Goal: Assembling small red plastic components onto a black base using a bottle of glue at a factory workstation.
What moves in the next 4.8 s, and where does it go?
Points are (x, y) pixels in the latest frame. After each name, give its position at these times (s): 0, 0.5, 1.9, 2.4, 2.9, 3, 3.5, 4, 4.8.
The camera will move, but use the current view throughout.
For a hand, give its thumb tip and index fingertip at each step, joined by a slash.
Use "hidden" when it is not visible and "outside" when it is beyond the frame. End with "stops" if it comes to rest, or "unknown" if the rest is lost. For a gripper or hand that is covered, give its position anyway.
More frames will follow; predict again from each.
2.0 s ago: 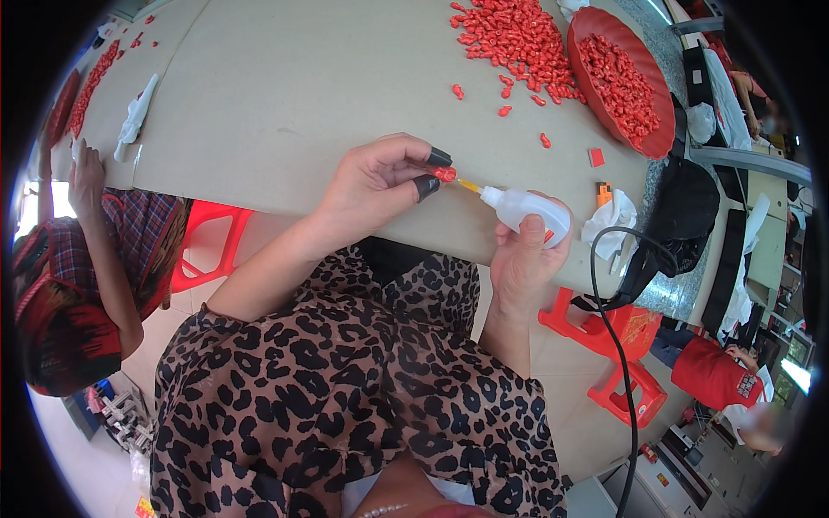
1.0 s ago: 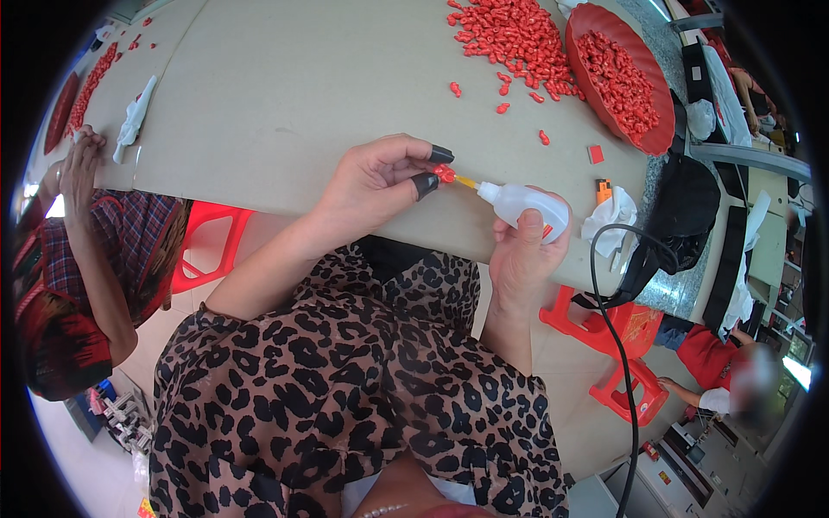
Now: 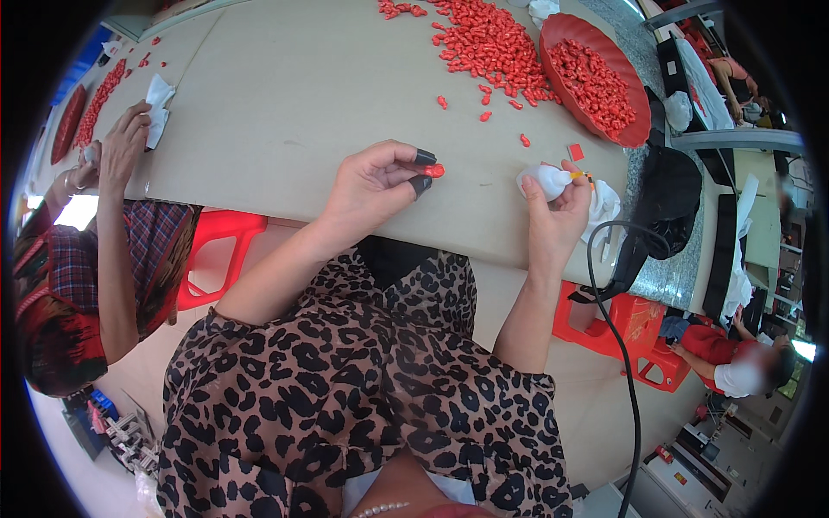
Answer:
small red plastic body piece: (434, 171) (443, 187) (435, 205) (421, 197) (419, 189) (419, 190) (423, 190) (452, 199) (455, 208)
small red plastic attachment piece: (442, 102) (442, 102) (442, 102) (442, 102) (445, 126) (445, 131) (460, 183) (475, 195) (462, 205)
left hand: (422, 184)/(432, 161) (436, 199)/(440, 181) (422, 209)/(437, 186) (405, 199)/(420, 176) (405, 191)/(422, 173) (404, 190)/(422, 174) (413, 192)/(429, 175) (441, 201)/(456, 187) (443, 213)/(457, 198)
right hand: (532, 181)/(564, 168) (479, 211)/(479, 199) (438, 220)/(434, 201) (445, 193)/(449, 173) (452, 116)/(459, 111) (457, 125)/(456, 126) (481, 186)/(470, 178) (484, 208)/(485, 194) (471, 222)/(474, 211)

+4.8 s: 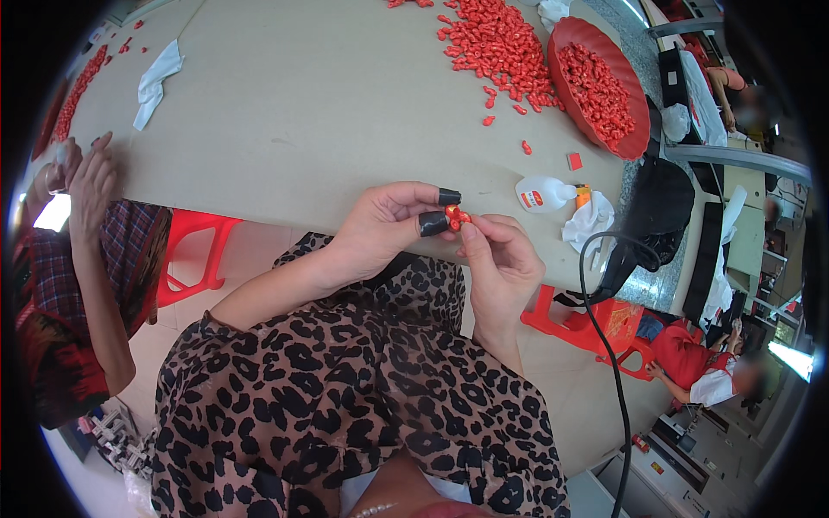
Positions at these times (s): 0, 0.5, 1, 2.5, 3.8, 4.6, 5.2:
left hand: (441, 221)/(455, 206) (443, 226)/(457, 210) (443, 228)/(457, 210) (442, 223)/(458, 205) (430, 240)/(458, 214) unknown
right hand: (470, 232)/(474, 222) (468, 234)/(474, 223) (465, 232)/(473, 222) (472, 225)/(471, 215) (462, 234)/(460, 228) (456, 244)/(459, 235) (457, 243)/(458, 237)

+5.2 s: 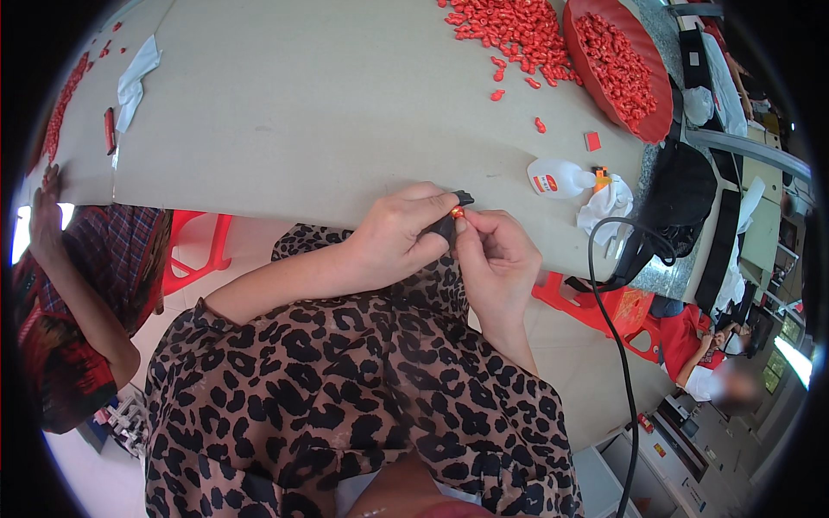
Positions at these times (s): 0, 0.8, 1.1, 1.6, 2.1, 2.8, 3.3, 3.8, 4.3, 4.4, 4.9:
small red plastic attachment piece: (460, 215) (458, 219) (458, 218) (458, 218) (459, 218) (458, 213) (463, 199) (461, 209) (460, 212) (461, 208) (467, 208)
left hand: (442, 233)/(457, 202) (444, 237)/(459, 208) (443, 237)/(458, 208) (443, 235)/(459, 207) (444, 236)/(459, 207) (442, 230)/(459, 202) (433, 217)/(470, 196) (441, 222)/(462, 199) (441, 233)/(459, 200) (443, 225)/(460, 197) (450, 204)/(474, 194)

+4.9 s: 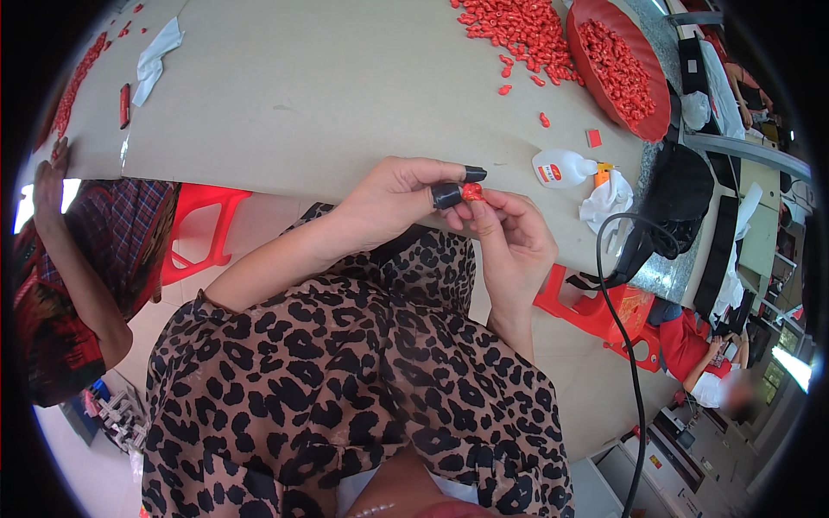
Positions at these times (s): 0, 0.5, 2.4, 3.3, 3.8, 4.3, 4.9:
left hand: (459, 191)/(482, 183) (451, 196)/(479, 181) (450, 182)/(474, 180) (593, 65)/(595, 53) outside outside outside
right hand: (481, 207)/(486, 194) (480, 207)/(486, 193) (484, 198)/(479, 198) (556, 210)/(550, 221) (560, 213)/(553, 224) (561, 226)/(555, 239) (563, 222)/(554, 235)

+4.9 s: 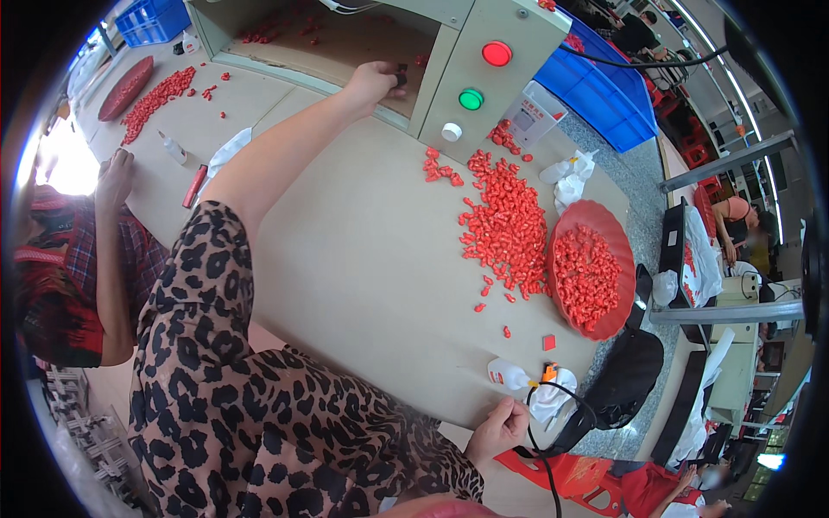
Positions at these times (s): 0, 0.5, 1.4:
small red plastic body piece: hidden (409, 295) (431, 376)
left hand: (401, 80)/(405, 72) (405, 295)/(423, 283) (416, 379)/(437, 359)
right hand: (512, 402)/(503, 411) (508, 400)/(504, 403) (444, 383)/(439, 375)

